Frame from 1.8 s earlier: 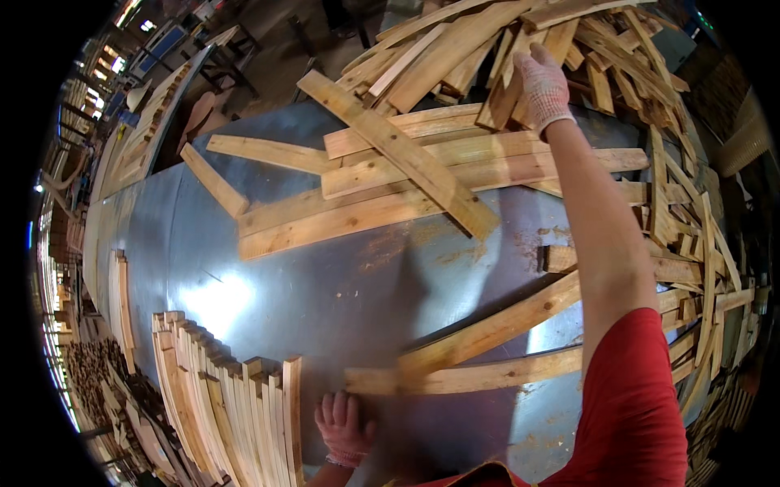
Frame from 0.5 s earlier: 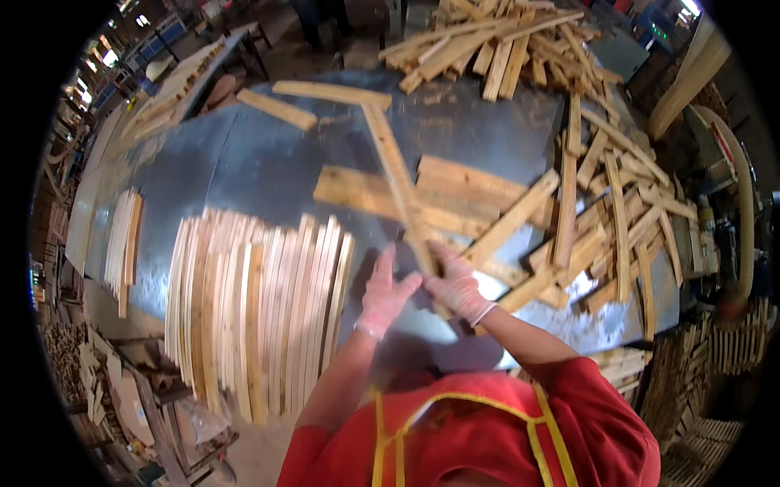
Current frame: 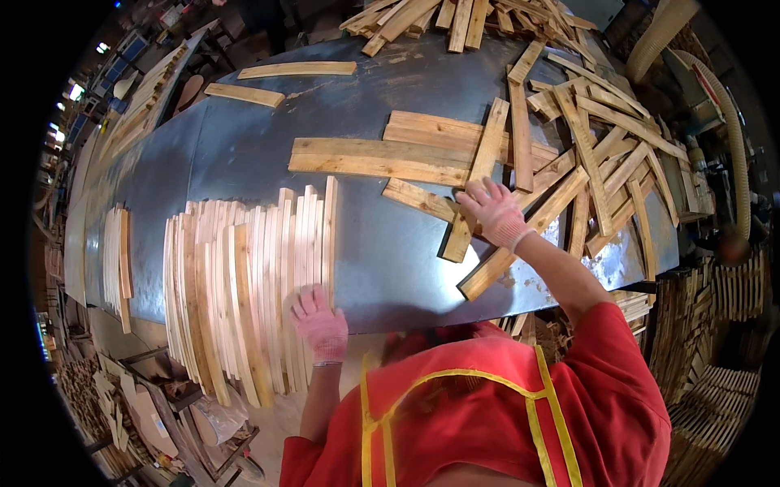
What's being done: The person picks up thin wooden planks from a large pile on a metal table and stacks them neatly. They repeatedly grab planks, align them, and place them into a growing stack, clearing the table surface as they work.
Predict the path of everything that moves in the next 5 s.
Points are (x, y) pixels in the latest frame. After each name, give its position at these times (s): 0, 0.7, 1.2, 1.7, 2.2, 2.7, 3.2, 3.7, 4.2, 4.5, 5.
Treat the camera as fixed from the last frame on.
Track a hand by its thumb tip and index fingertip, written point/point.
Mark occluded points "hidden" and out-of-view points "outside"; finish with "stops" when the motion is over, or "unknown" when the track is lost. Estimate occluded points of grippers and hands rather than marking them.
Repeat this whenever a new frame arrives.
knotty tan plank: (329, 243) (328, 264) hidden hidden hidden hidden hidden hidden hidden hidden hidden
thin yellowish plank: (478, 179) (425, 226) (327, 273) hidden hidden hidden hidden hidden hidden hidden hidden
pinkish wooden plank: (520, 136) (493, 138) (352, 260) (325, 282) hidden hidden hidden hidden hidden hidden hidden
light knotty plank: (441, 208) (441, 208) (441, 208) (436, 221) (376, 258) (359, 266) hidden hidden hidden hidden hidden
golden wooden plank: (526, 231) (526, 231) (524, 238) (419, 207) (370, 223) (349, 247) hidden hidden hidden hidden hidden
pair of tan planks: (388, 159) (388, 159) (388, 159) (388, 159) (379, 157) (383, 163) (359, 273) hidden hidden hidden hidden
brown knotty plank: hidden hidden hidden hidden hidden hidden (581, 178) (567, 174) (449, 218) (400, 263) (374, 298)
brown dark-ended plank: hidden hidden hidden hidden hidden (536, 189) (536, 189) (536, 189) (543, 180) (517, 191) (395, 266)
left hand: (341, 308)/(319, 282) (416, 288)/(412, 267) (363, 330)/(343, 307) (382, 309)/(357, 278) (376, 307)/(353, 279) (361, 320)/(338, 303) (373, 308)/(358, 283) (382, 310)/(367, 278) (451, 275)/(439, 257) (395, 326)/(377, 306) (382, 366)/(356, 358)
right hand: (480, 219)/(465, 200) (480, 201)/(493, 177) (522, 252)/(506, 225) (447, 236)/(448, 200) (426, 197)/(413, 152) (421, 198)/(417, 160) (391, 342)/(382, 327) (551, 210)/(574, 190) (540, 178)/(546, 177) (516, 188)/(513, 184) (400, 303)/(404, 269)

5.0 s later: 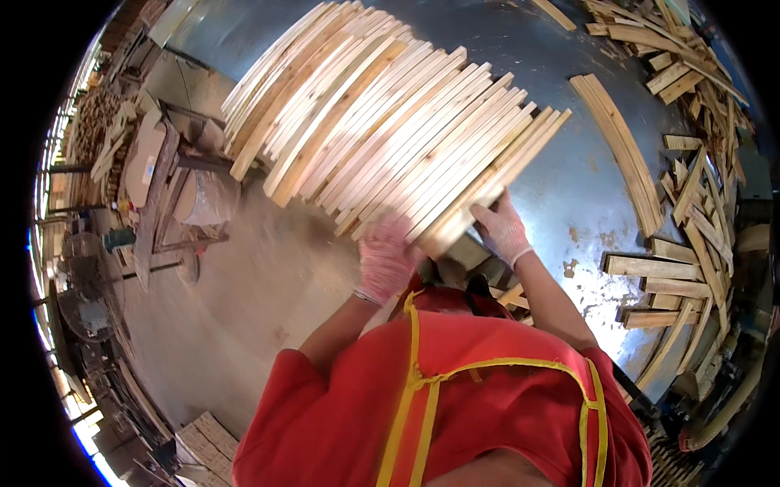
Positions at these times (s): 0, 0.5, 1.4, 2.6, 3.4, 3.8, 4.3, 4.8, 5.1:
pair of long orange-tan planks: (622, 149) (622, 149) (622, 149) (622, 149) (622, 149) (611, 143) (600, 143) (487, 201) hidden
bundle of pale planks: hidden hidden hidden hidden hidden hidden hidden (452, 189) (486, 185)
small bunch of pale and orange planks: hidden hidden (485, 83) (348, 98) (311, 121) stops
left hand: (417, 247)/(405, 221) (346, 219)/(341, 215) (467, 128)/(450, 108) (338, 138)/(329, 131) (359, 150)/(348, 120) (438, 201)/(434, 185) (463, 210)/(469, 177) (327, 226)/(314, 223) (396, 247)/(402, 255)
right hand: (479, 209)/(499, 190) (526, 169)/(540, 151) (463, 191)/(498, 180) (463, 130)/(461, 119) (545, 171)/(561, 163) (626, 163)/(641, 161) (598, 180)/(614, 153) (493, 205)/(505, 193) (537, 165)/(549, 160)

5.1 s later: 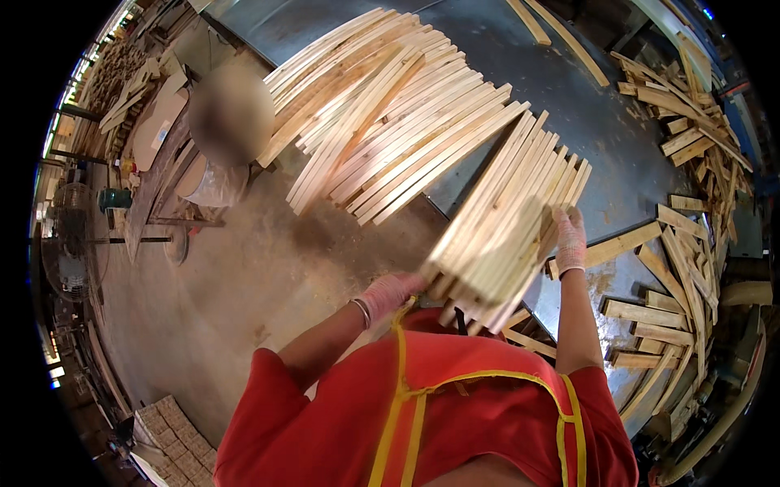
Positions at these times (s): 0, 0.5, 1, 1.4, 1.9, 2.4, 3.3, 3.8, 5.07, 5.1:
bundle of pale planks: (509, 222) (521, 219) (629, 147) (521, 227) (488, 215) (488, 216) (489, 192) (489, 192) hidden hidden
small bunch of pale and orange planks: (353, 125) (353, 125) (353, 125) (353, 125) (353, 125) (353, 125) (378, 100) (329, 52) (332, 12) (332, 12)
left hand: (418, 267)/(420, 276) (504, 205)/(472, 181) (601, 158)/(566, 92) (485, 179)/(500, 140) (430, 187)/(444, 172) (410, 279)/(417, 283) (349, 166)/(349, 139) (302, 100)/(304, 83) (412, 89)/(412, 67) (412, 89)/(412, 67)
right hand: (559, 211)/(568, 207) (549, 219)/(557, 218) (664, 191)/(669, 179) (574, 234)/(602, 220) (517, 264)/(532, 241) (509, 252)/(520, 230) (500, 217)/(503, 231) (432, 127)/(433, 140) (575, 73)/(588, 63) (576, 72)/(590, 63)

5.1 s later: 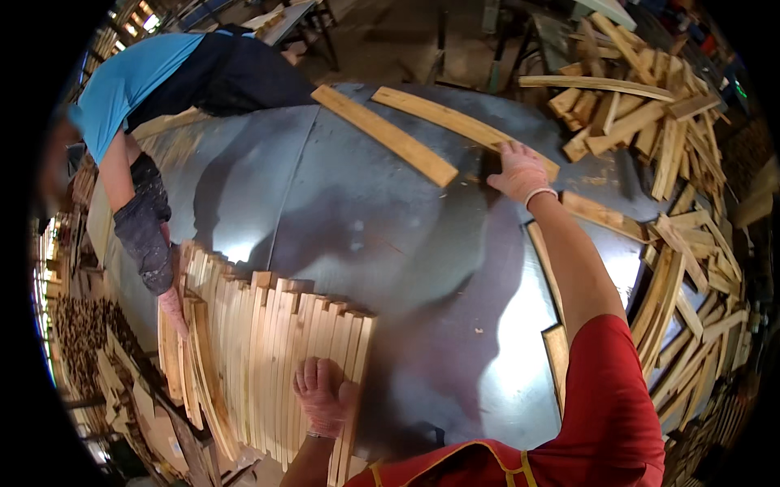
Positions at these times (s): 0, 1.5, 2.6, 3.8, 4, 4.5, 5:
short tan plank: (385, 134) (377, 350) hidden hidden hidden hidden hidden
slim tan plank: (469, 128) (390, 386) hidden hidden hidden hidden hidden
long reddish plank: (548, 274) (566, 315) (516, 370) (516, 370) (516, 370) (516, 370) (523, 357)
tan wooden plank: hidden hidden (643, 366) (649, 358) (636, 364) (752, 265) hidden
pair of brown planks: hidden hidden (642, 406) (642, 406) (642, 406) (642, 406) (606, 354)
left hand: (344, 384)/(324, 360) (377, 430)/(363, 407) (426, 419)/(406, 394) (443, 400)/(436, 381) (366, 419)/(347, 395) (435, 449)/(427, 421) (476, 424)/(472, 396)
right hand: (498, 175)/(506, 141) (560, 385)/(575, 363) (423, 446)/(431, 415) (604, 399)/(621, 389) (582, 405)/(598, 391) (715, 316)/(713, 304) (584, 347)/(600, 332)

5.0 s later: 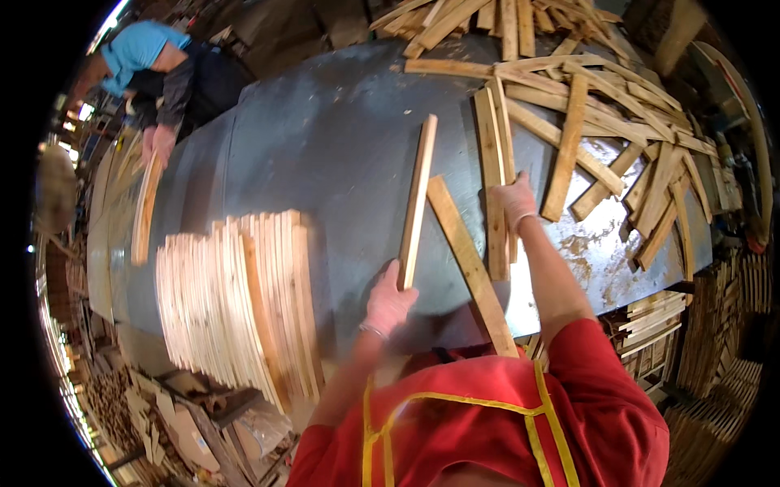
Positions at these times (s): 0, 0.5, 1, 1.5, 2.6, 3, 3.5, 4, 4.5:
long reddish plank: (417, 207) (338, 274) (300, 303) hidden hidden hidden hidden hidden hidden
long golden plank: (472, 268) (472, 268) (477, 271) (287, 302) hidden hidden hidden hidden hidden
pair of brown planks: (497, 177) (376, 258) (313, 290) hidden hidden hidden hidden hidden hidden
long knotty plank: hidden hidden hidden hidden (359, 298) (341, 295) (322, 302) stops
few yellowish planks: hidden hidden hidden hidden hidden (311, 280) (239, 284) (229, 322) (225, 290)
left hand: (409, 292)/(396, 265) (355, 345)/(346, 325) (348, 361)/(324, 335) (300, 358)/(289, 343) (293, 403)/(309, 395) (313, 353)/(304, 333) (252, 345)/(235, 332) (248, 363)/(246, 367) (232, 337)/(235, 334)
right hand: (488, 190)/(507, 177) (376, 286)/(389, 270) (476, 270)/(489, 249) (336, 302)/(330, 272) (350, 278)/(354, 274) (331, 270)/(336, 267) (356, 285)/(365, 255) (386, 292)/(397, 266) (394, 314)/(401, 293)

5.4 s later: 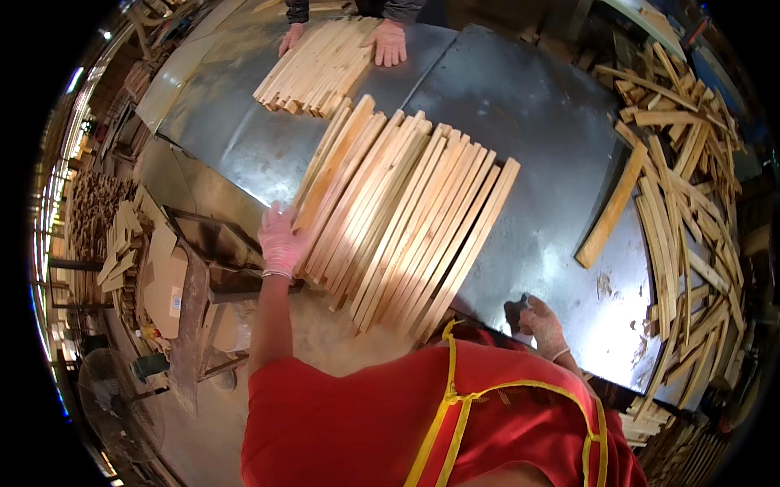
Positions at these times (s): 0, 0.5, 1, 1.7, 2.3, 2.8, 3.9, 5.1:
orange-brown plank: (613, 205) (613, 205) (613, 205) (516, 245) (489, 237) hidden hidden hidden
few yellowish planks: (327, 177) (375, 188) hidden hidden hidden hidden hidden hidden
light tan plank: hidden (662, 265) (655, 257) (626, 280) (478, 225) hidden hidden hidden
pale yellow plank: hidden hidden (647, 243) (647, 243) (647, 243) (641, 226) (465, 245) hidden
pair of pale planks: hidden hidden hidden hidden hidden hidden (638, 191) (512, 244)
left hand: (302, 226)/(291, 207) (339, 273)/(319, 240) (535, 268)/(529, 229) (474, 304)/(474, 282) (454, 277)/(449, 250) (434, 282)/(428, 246) (392, 291)/(391, 261) (505, 268)/(485, 249)
right hand: (523, 315)/(527, 299) (550, 291)/(557, 277) (651, 311)/(667, 300) (610, 334)/(610, 325) (544, 305)/(548, 278) (645, 252)/(652, 233) (614, 219)/(622, 206) (514, 311)/(501, 285)

